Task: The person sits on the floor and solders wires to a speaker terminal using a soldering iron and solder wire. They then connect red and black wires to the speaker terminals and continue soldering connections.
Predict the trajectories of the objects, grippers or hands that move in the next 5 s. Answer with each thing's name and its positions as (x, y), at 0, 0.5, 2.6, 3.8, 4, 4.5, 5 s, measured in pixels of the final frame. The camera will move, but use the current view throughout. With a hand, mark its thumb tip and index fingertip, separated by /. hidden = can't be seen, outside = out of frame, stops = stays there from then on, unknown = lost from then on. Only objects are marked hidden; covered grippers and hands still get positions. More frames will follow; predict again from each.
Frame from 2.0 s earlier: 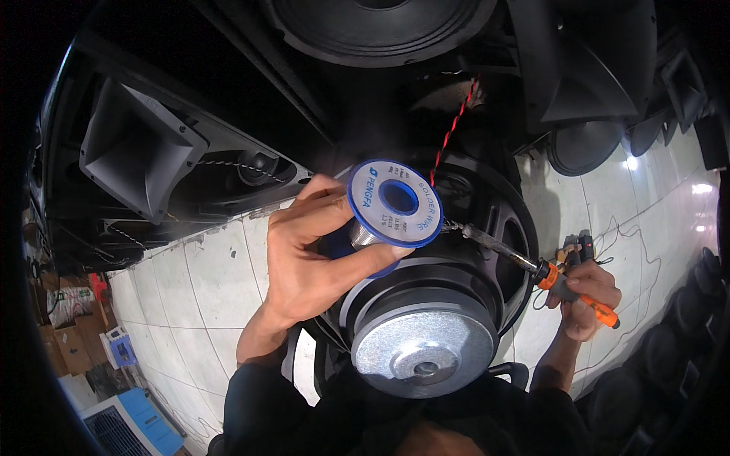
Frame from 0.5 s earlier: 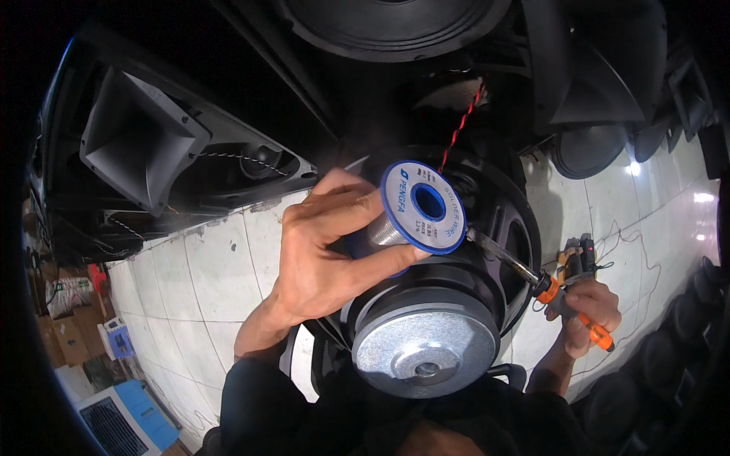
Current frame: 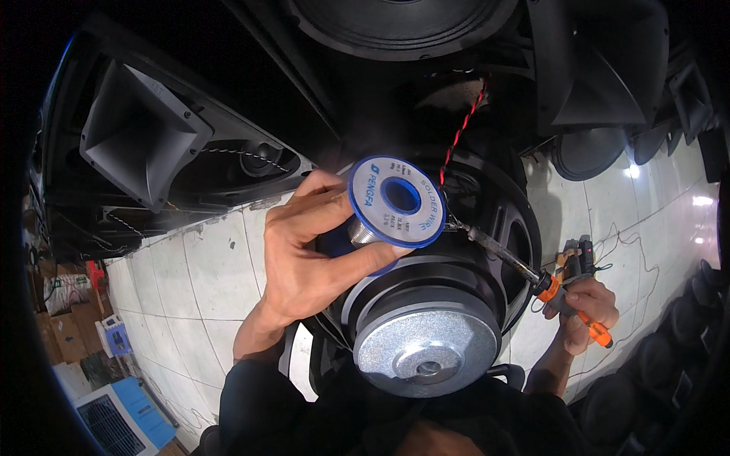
blue solder wire spool: (383, 213) (392, 215) (370, 222) (353, 218) (356, 220) stops
orange and grey soldering iron: (550, 290) (549, 289) (564, 280) (540, 270) (536, 274) (535, 280) (538, 279)
left hand: (399, 255)/(388, 213) (404, 257)/(395, 204) (393, 261)/(378, 217) (375, 258)/(362, 218) (375, 257)/(363, 221) stops
right hand: (570, 324)/(566, 298) (566, 325)/(565, 300) (589, 308)/(586, 286) (570, 296)/(558, 275) (564, 304)/(555, 280) (558, 318)/(555, 289) (559, 317)/(557, 291)

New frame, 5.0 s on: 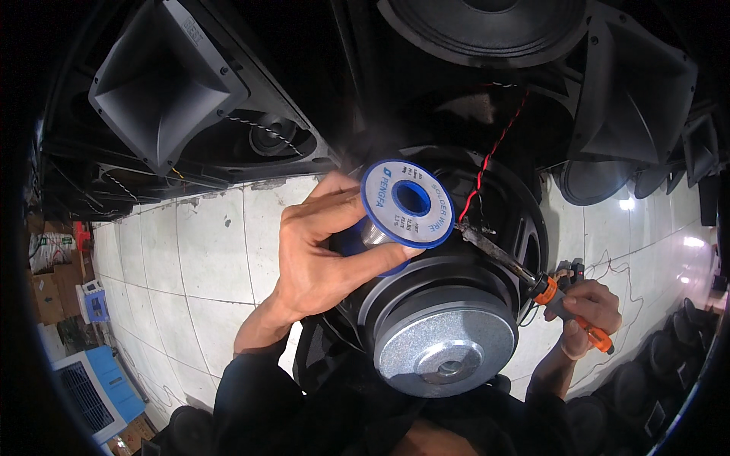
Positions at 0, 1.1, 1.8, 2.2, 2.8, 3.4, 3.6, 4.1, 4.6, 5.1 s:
blue solder wire spool: (394, 214) (401, 213) (402, 213) (396, 212) (376, 203) stops
orange and grey soldering iron: (547, 291) (547, 292) (547, 293) (548, 292) (550, 290) (554, 286) (557, 277) (561, 275) (557, 279) (556, 279)
left hand: (411, 256)/(400, 217) (414, 255)/(405, 214) (417, 253)/(408, 212) (413, 253)/(403, 210) (399, 239)/(385, 197) stops
right hand: (564, 327)/(564, 304) (563, 326)/(562, 303) (564, 330)/(563, 305) (565, 330)/(563, 306) (569, 326)/(566, 304) (573, 328)/(569, 299) (583, 316)/(574, 287) (588, 308)/(580, 284) stops

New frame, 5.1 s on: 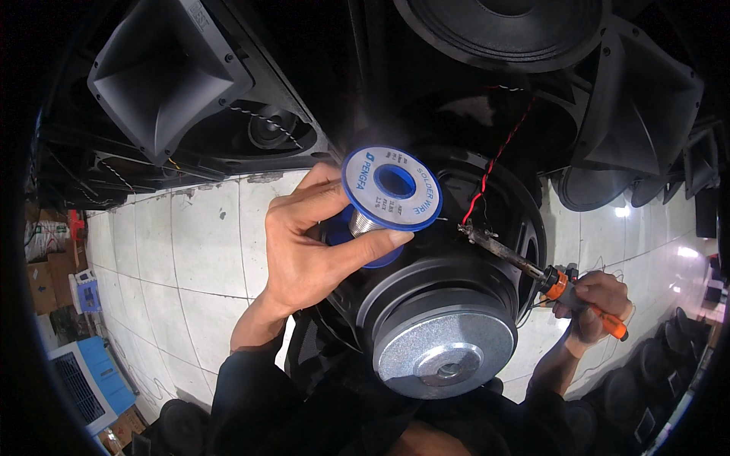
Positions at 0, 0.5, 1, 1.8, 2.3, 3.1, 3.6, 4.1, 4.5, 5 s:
blue solder wire spool: (380, 204) (383, 207) (397, 212) (397, 213) (398, 212) (387, 211) stops
orange and grey soldering iron: (557, 285) (556, 286) (555, 293) (545, 305) (542, 306) (557, 289) (555, 288) (553, 290) (555, 285) (549, 292)
left hand: (403, 243)/(390, 197) (405, 246)/(394, 201) (414, 252)/(406, 207) (415, 252)/(408, 205) (415, 255)/(406, 210) (407, 249)/(399, 205) stops
right hand: (582, 316)/(577, 293) (579, 316)/(575, 293) (575, 321)/(576, 298) (560, 344)/(568, 315) (558, 346)/(567, 317) (578, 324)/(579, 303) (575, 321)/(580, 298) (573, 324)/(575, 300) (576, 315)/(577, 290) (569, 322)/(570, 299)

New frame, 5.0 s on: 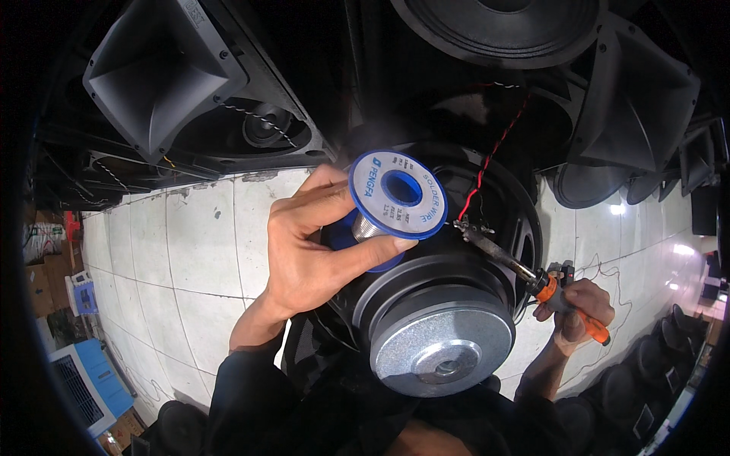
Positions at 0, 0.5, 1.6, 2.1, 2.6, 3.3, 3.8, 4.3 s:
blue solder wire spool: (384, 209) (393, 211) (403, 214) (406, 214) stops
orange and grey soldering iron: (545, 288) (548, 296) (521, 323) (523, 321) (527, 317) (540, 315) (540, 304) (540, 304)
left hand: (407, 249)/(395, 204) (411, 248)/(405, 204) (415, 254)/(408, 205) (418, 255)/(412, 200) (419, 260)/(415, 200) (413, 260)/(406, 206) (417, 257)/(407, 202) (420, 260)/(410, 199)
right hand: (566, 319)/(567, 296) (569, 324)/(566, 304) (528, 363)/(545, 340) (535, 362)/(549, 336) (542, 357)/(552, 331) (557, 347)/(562, 323) (566, 341)/(564, 313) (567, 341)/(566, 311)

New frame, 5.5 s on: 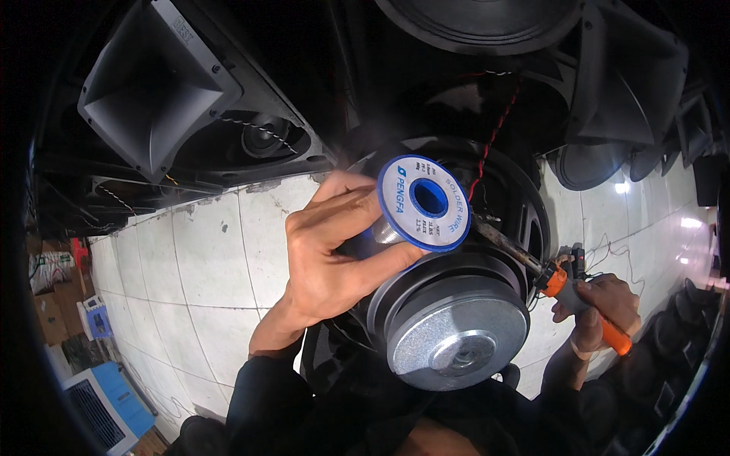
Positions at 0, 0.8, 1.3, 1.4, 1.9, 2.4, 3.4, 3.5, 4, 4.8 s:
blue solder wire spool: (408, 213) (413, 207) (285, 166) (286, 170) (280, 169) (340, 205) (260, 181) (261, 170) (264, 159) (251, 151)
orange and grey soldering iron: (554, 282) (559, 286) (606, 279) (619, 285) hidden (613, 275) (648, 346) (632, 352) (636, 325) (584, 299)
left hand: (425, 253)/(411, 196) (407, 242)/(398, 202) (304, 170)/(288, 139) (309, 169)/(289, 135) (303, 174)/(278, 142) (365, 226)/(353, 190) (278, 180)/(263, 153) (277, 173)/(263, 148) (283, 158)/(264, 135) (266, 159)/(255, 130)
right hand: (587, 313)/(581, 285) (579, 305)/(583, 281) (587, 317)/(611, 284) (599, 322)/(621, 293) unknown

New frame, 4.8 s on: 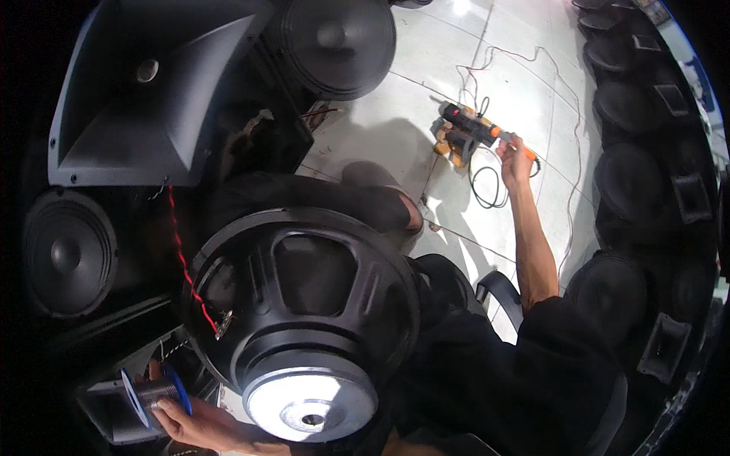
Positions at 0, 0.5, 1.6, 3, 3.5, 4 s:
blue solder wire spool: (155, 396) (242, 146) (324, 54) (339, 66) (329, 63) (336, 64)
orange and grey soldering iron: (497, 133) (501, 120) (489, 129) (468, 153) stops
left hand: (158, 396)/(148, 382) (302, 171)/(240, 127) (360, 68)/(331, 46) (361, 96)/(323, 54) stops
right hand: (513, 134)/(506, 133) (527, 122)/(505, 110) (526, 151)/(504, 123) (482, 192)/(484, 171) stops

